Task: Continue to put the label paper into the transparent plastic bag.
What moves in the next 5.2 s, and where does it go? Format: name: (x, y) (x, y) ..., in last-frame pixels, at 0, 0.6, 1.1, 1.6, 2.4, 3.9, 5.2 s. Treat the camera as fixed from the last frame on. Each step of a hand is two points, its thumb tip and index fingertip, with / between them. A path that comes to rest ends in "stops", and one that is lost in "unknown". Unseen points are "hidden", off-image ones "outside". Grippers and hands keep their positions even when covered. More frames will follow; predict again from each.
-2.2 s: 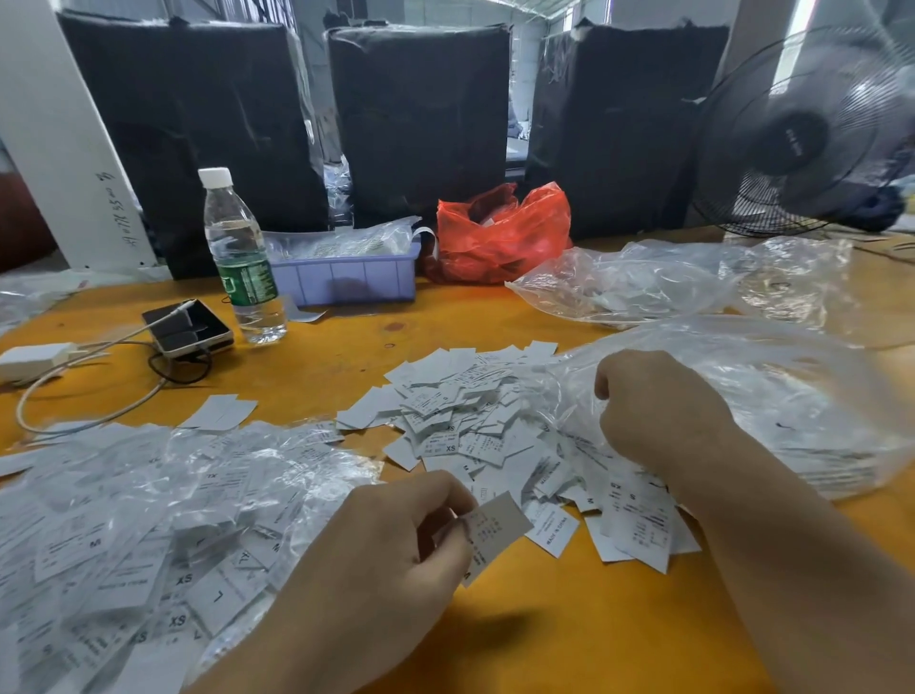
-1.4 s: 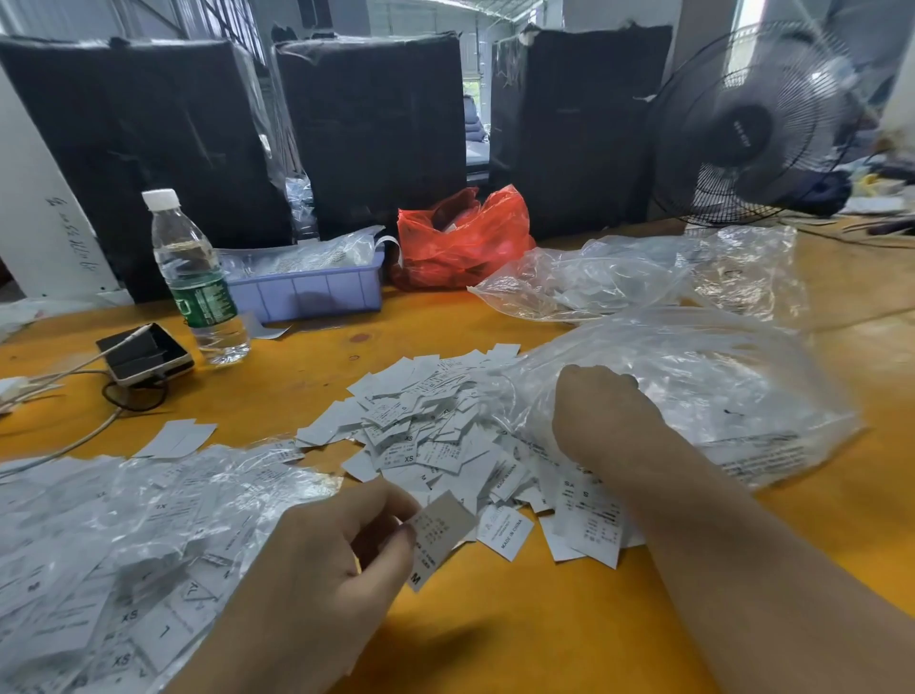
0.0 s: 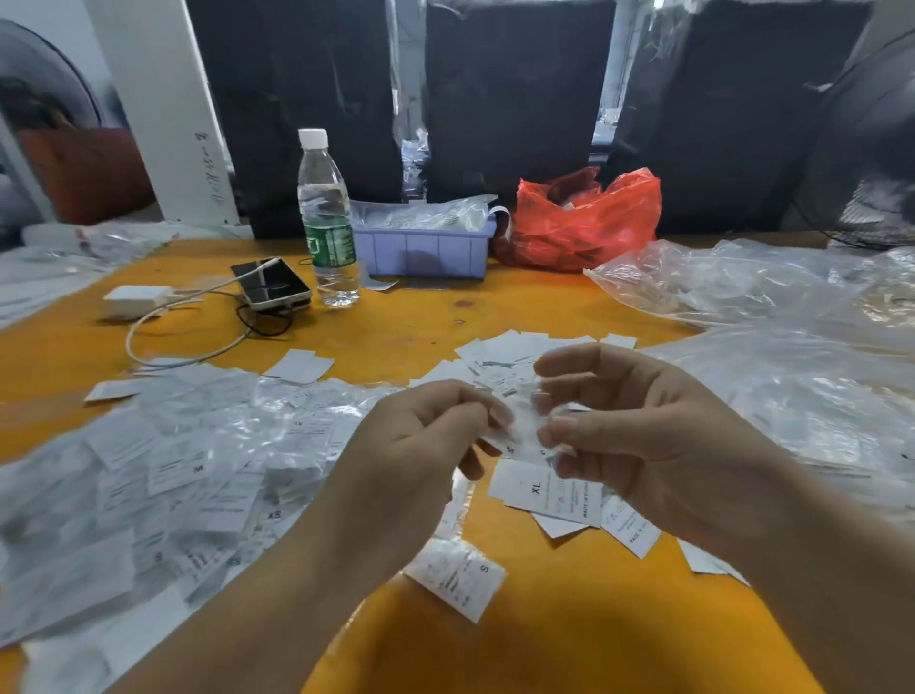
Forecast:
white paper label, size M: (493, 434) hidden hidden hidden hidden (497, 403) (545, 375)
small transparent plastic bag: (523, 426) (519, 442) (520, 430) (532, 451) (523, 507) (510, 470) (507, 464)
left hand: (484, 409)/(520, 423) (513, 432)/(513, 453) (505, 437)/(524, 437) (530, 430)/(516, 455) (507, 439)/(528, 434) (506, 440)/(522, 397) (510, 438)/(504, 363)
right hand: (551, 454)/(531, 381) (532, 452)/(521, 411) (527, 454)/(528, 397) (543, 434)/(538, 380) (525, 497)/(497, 421) (537, 400)/(522, 434) (563, 403)/(545, 417)

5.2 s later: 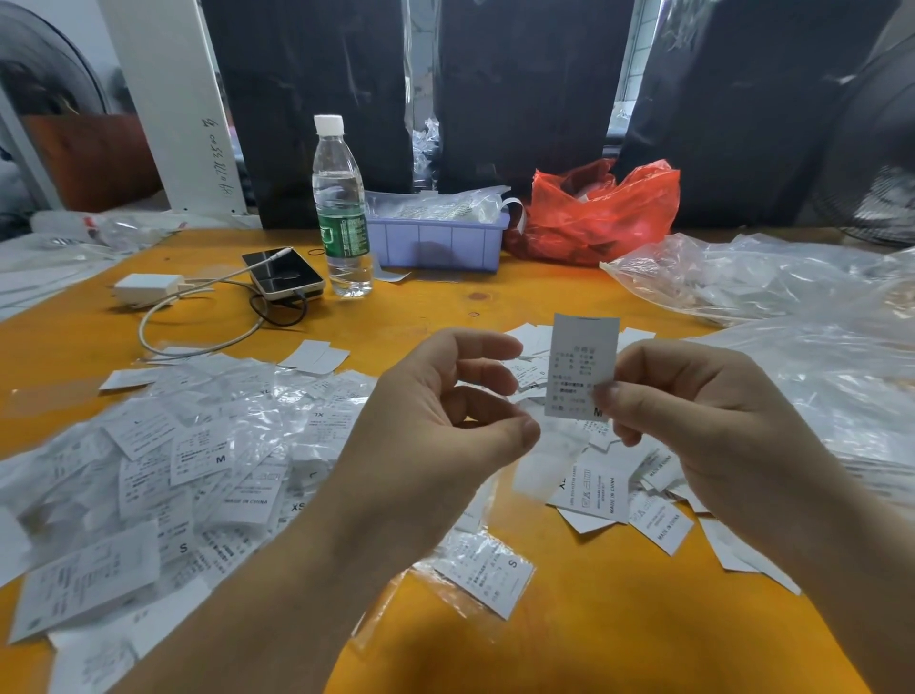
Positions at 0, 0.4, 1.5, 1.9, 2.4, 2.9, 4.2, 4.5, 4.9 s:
white paper label, size M: (582, 368) (573, 378) (555, 392) (571, 373) (584, 357) (538, 424) (573, 382) stops
small transparent plastic bag: (543, 458) (538, 464) (538, 466) (581, 487) (535, 461) (532, 449) (544, 463) (540, 458) (536, 457)
left hand: (544, 432)/(543, 354) (547, 438)/(544, 356) (537, 421)/(531, 374) (559, 454)/(558, 406) (509, 406)/(517, 382) (523, 399)/(514, 365) (551, 427)/(541, 345) (541, 420)/(527, 343) (546, 409)/(524, 345)
right hand: (601, 397)/(581, 411) (590, 405)/(573, 423) (572, 461)/(582, 429) (599, 420)/(594, 407) (599, 403)/(612, 381) (565, 464)/(532, 426) (585, 399)/(587, 398) (592, 395)/(593, 404) (577, 402)/(579, 391)

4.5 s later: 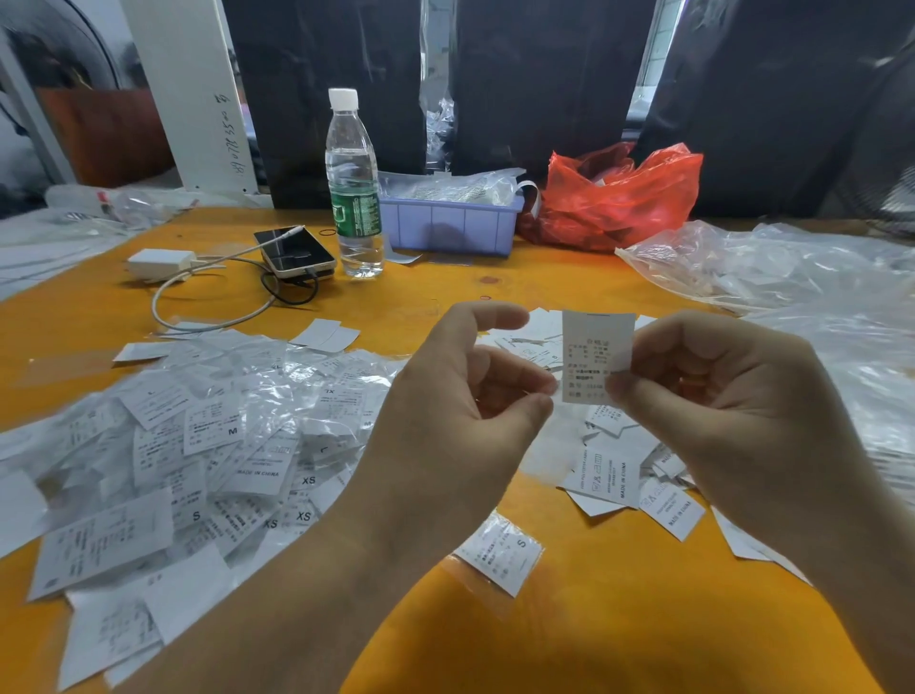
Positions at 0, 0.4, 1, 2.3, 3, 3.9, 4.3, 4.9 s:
white paper label, size M: (596, 359) (592, 362) (590, 361) (555, 394) (554, 398) (572, 414) (589, 426) (613, 435)
small transparent plastic bag: (553, 439) (549, 436) (554, 438) (551, 444) (564, 447) (582, 456) (602, 449) (620, 451)
left hand: (556, 401)/(545, 322) (561, 390)/(541, 324) (558, 380)/(536, 330) (546, 374)/(563, 328) (539, 363)/(546, 371) (554, 391)/(565, 373) (562, 401)/(579, 388) (578, 420)/(590, 402)
right hand: (609, 377)/(611, 385) (593, 384)/(597, 372) (565, 421)/(562, 388) (585, 434)/(568, 446) (593, 419)/(575, 441) (595, 400)/(580, 426) (599, 397)/(579, 415) (591, 385)/(584, 405)

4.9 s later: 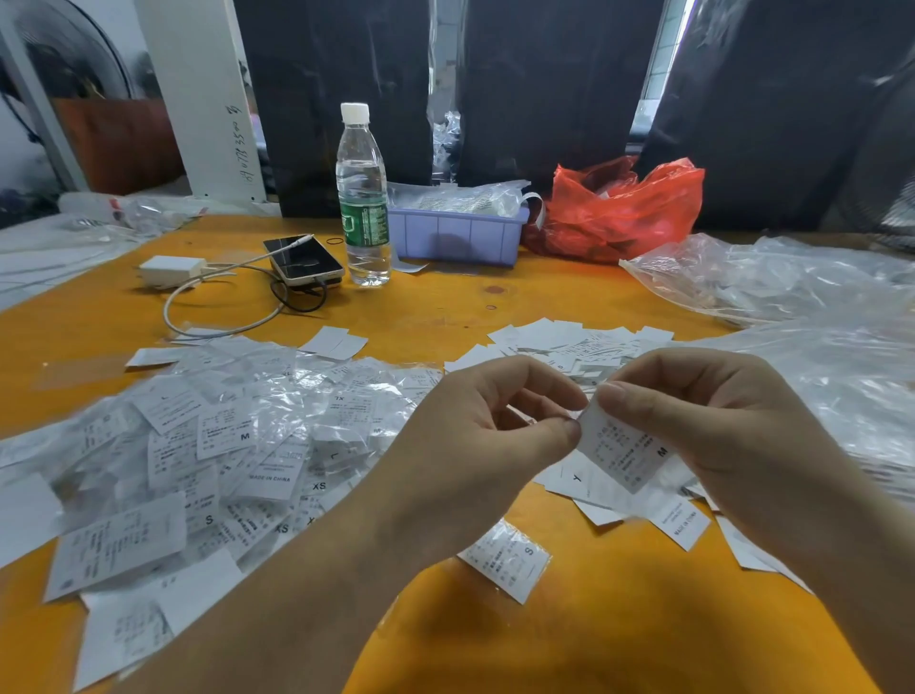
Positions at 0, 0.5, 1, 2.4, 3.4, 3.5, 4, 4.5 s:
white paper label, size M: (622, 444) (618, 462) (473, 438) (370, 497) stops
small transparent plastic bag: (629, 459) (624, 471) (473, 447) (368, 502) stops
white paper label, size XL: (586, 482) (586, 482) (586, 482) (612, 483) (651, 455) (662, 455) (661, 450) (670, 455)
large clear plastic bag with printed warning: (844, 403) (844, 403) (844, 403) (844, 403) outside outside outside outside
left hand: (587, 428)/(599, 411) (575, 443)/(594, 421) (482, 389)/(498, 367) (589, 484)/(611, 462) (604, 445)/(606, 470) (607, 447)/(607, 472) (601, 449)/(606, 472) (608, 457)/(611, 482)
right hand: (600, 395)/(593, 414) (589, 409)/(586, 421) (579, 422)/(582, 433) (644, 395)/(635, 406) (741, 380)/(716, 390) (754, 403)/(728, 408) (770, 436)/(763, 437) (682, 446)/(736, 419)

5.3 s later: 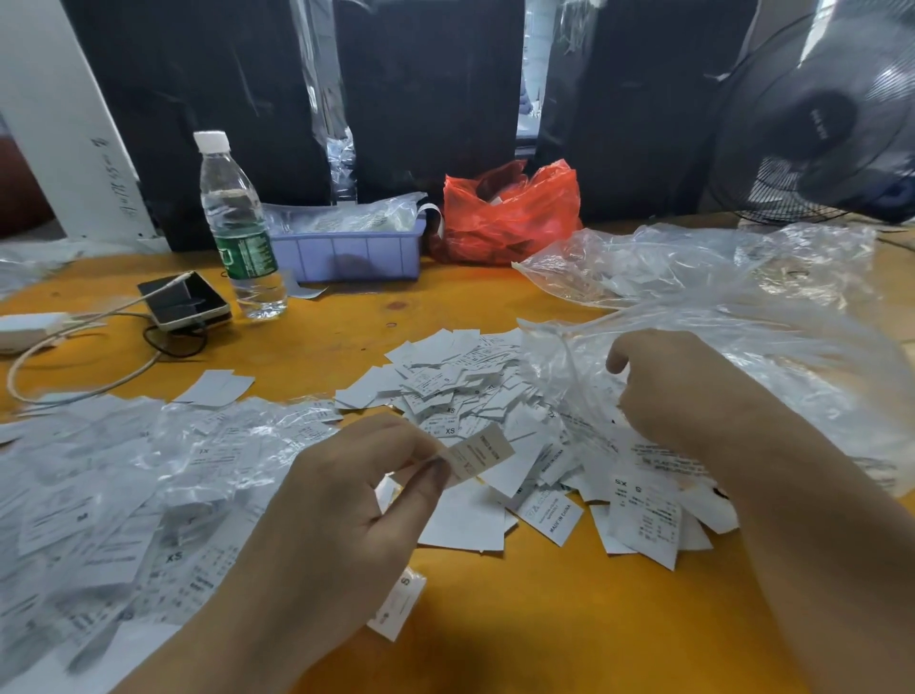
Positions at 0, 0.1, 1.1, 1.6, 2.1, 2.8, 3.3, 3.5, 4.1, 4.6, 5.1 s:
white paper label, size XL: (470, 456) (472, 459) (490, 477) (491, 478) (493, 482) (493, 483) (400, 438) (366, 438) (373, 428) (390, 405) (388, 407)
small transparent plastic bag: hidden hidden hidden hidden hidden hidden (452, 415) (417, 419) (427, 461) (427, 469) (408, 464)
large clear plastic bag with printed warning: (751, 386) (751, 385) (749, 404) (751, 409) (757, 407) (772, 409) (665, 410) stops
left hand: (445, 467)/(456, 488) (448, 469)/(459, 489) (465, 484)/(476, 500) (459, 489)/(475, 504) (472, 486)/(479, 509) (466, 479)/(477, 505) (391, 430)/(405, 410) (372, 424)/(390, 406) (410, 423)/(412, 416) (409, 418)/(409, 437) (408, 431)/(398, 435)
right hand: (639, 376)/(617, 369) (644, 375)/(625, 368) (550, 426)/(557, 409) (554, 418)/(557, 396) (564, 417)/(576, 419) (580, 360)/(544, 328) (461, 452)/(431, 381) (442, 460)/(429, 402) (408, 452)/(393, 465) (405, 484)/(390, 480) (395, 476)/(400, 479)

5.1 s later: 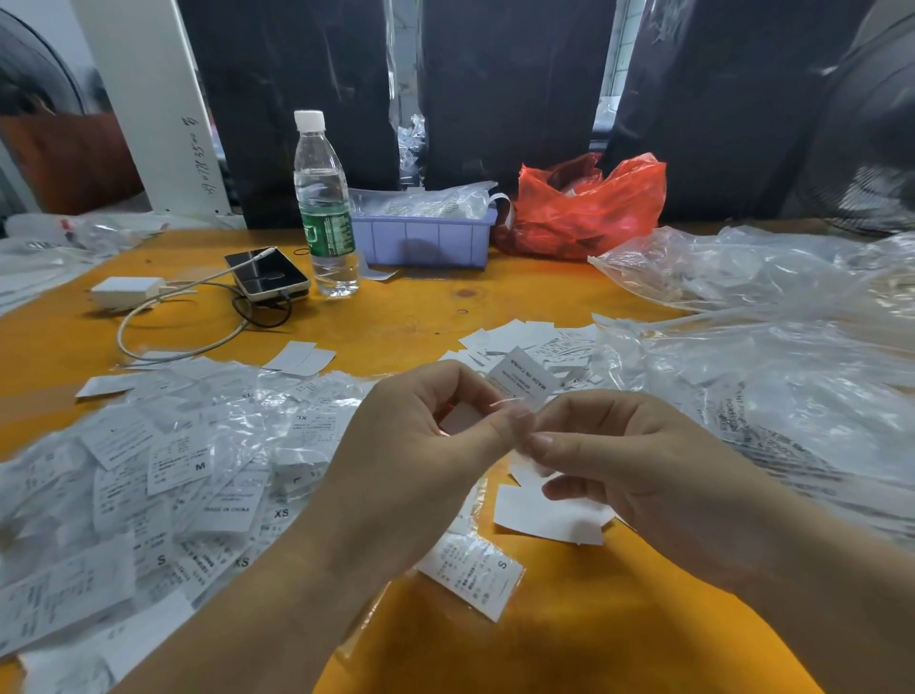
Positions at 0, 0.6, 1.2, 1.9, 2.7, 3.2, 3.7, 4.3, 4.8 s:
white paper label, size XL: (513, 386) (502, 379) (482, 366) (481, 362) (507, 384) (475, 390) (442, 355) (470, 371) (475, 377)
small transparent plastic bag: (532, 446) (526, 446) (530, 454) (534, 465) (542, 470) (541, 467) (538, 453) (538, 472) (535, 473)
left hand: (538, 412)/(517, 416) (535, 390)/(517, 408) (472, 384)/(506, 367) (506, 382)/(502, 365) (526, 401)/(520, 398) (505, 399)/(515, 405) (472, 364)/(491, 369) (513, 390)/(518, 397) (522, 398)/(524, 393)
right hand: (522, 457)/(517, 460) (526, 472)/(519, 474) (520, 473)/(514, 480) (513, 476)/(511, 490) (511, 473)/(511, 484) (521, 463)/(521, 481) (525, 470)/(525, 488) (523, 488)/(516, 499) (519, 490)/(519, 500)

